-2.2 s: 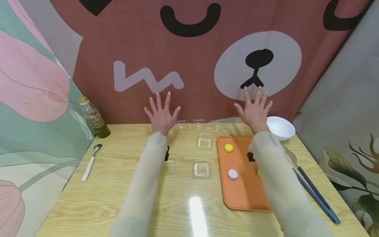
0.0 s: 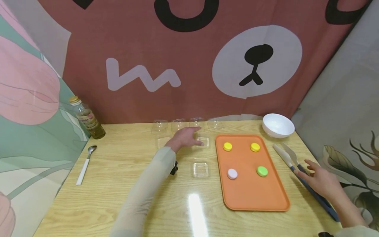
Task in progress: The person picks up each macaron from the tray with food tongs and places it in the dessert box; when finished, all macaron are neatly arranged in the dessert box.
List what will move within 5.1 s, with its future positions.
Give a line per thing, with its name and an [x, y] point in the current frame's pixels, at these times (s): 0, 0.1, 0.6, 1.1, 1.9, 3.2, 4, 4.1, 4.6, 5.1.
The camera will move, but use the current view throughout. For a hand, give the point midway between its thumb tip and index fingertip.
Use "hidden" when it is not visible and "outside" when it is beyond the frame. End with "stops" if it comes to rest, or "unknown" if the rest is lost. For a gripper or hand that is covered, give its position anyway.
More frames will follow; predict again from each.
blue-handled food tongs: [304, 180] [304, 180] [304, 178] [304, 178] [306, 175] [305, 170] [287, 164] [285, 163] [276, 160] [269, 159]
right hand: [303, 166] [303, 169] [302, 173] [302, 172] [306, 170] [305, 166] [287, 162] [284, 161] [275, 159] [268, 159]

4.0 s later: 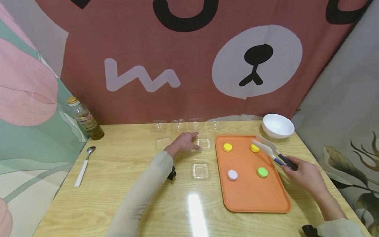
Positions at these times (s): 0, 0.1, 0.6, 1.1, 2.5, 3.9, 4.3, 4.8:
blue-handled food tongs: [288, 165] [286, 164] [277, 162] [270, 161] [261, 160] [259, 160] [260, 156] [253, 154]
yellow macaron: [227, 147] [227, 147] [227, 147] [227, 147] [227, 147] [227, 142] [228, 138] [221, 137]
right hand: [287, 163] [285, 162] [276, 160] [268, 160] [260, 159] [257, 161] [258, 155] [252, 153]

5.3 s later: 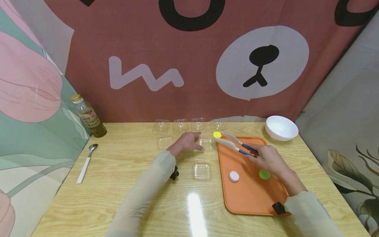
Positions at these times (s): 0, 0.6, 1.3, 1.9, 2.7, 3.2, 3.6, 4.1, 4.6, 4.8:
blue-handled food tongs: [250, 153] [246, 151] [242, 153] [242, 153] [242, 153] [250, 154] [263, 155] [281, 161] [290, 168] [290, 168]
yellow macaron: [217, 135] [213, 136] [209, 139] [208, 140] stops
left hand: [205, 140] [205, 140] [205, 141] [205, 141] [205, 140] [203, 139] [186, 133] [162, 138] stops
right hand: [248, 151] [243, 152] [239, 152] [238, 152] [240, 153] [247, 154] [260, 156] [278, 161] [288, 168] [288, 168]

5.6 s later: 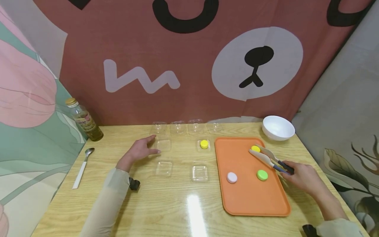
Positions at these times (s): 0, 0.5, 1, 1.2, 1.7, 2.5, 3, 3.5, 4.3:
blue-handled food tongs: [285, 169] [285, 168] [283, 167] [280, 164] [266, 154] [243, 145] [230, 140] [216, 142] [203, 143]
yellow macaron: [256, 149] [256, 149] [252, 148] [249, 145] [235, 136] [212, 131] [199, 129] [185, 134] [173, 137]
right hand: [283, 169] [284, 169] [281, 167] [278, 164] [264, 153] [239, 144] [226, 139] [212, 141] [198, 142]

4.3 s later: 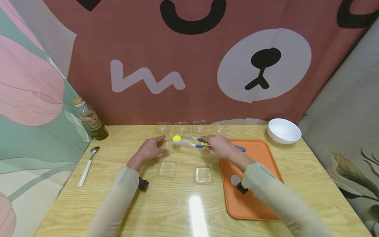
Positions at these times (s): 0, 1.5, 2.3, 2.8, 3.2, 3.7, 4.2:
blue-handled food tongs: [207, 145] [204, 147] [221, 143] [243, 148] [261, 158] [275, 172] [278, 184]
left hand: [169, 143] [170, 143] [163, 145] [159, 153] [160, 160] [164, 163] [165, 163]
right hand: [202, 144] [199, 147] [217, 142] [239, 147] [258, 157] [271, 171] [274, 183]

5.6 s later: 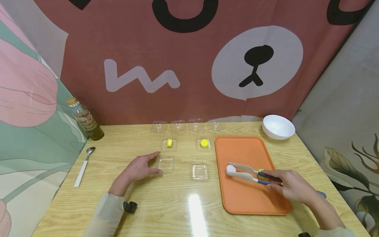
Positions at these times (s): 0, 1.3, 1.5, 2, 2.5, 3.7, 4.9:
blue-handled food tongs: [271, 180] [244, 156] [239, 155] [227, 154] [219, 153] [206, 159] [202, 160]
pale pink macaron: [231, 170] [209, 145] [204, 145] [192, 147] [184, 147] [171, 159] [168, 163]
right hand: [267, 180] [241, 156] [234, 155] [223, 154] [215, 152] [201, 159] [196, 162]

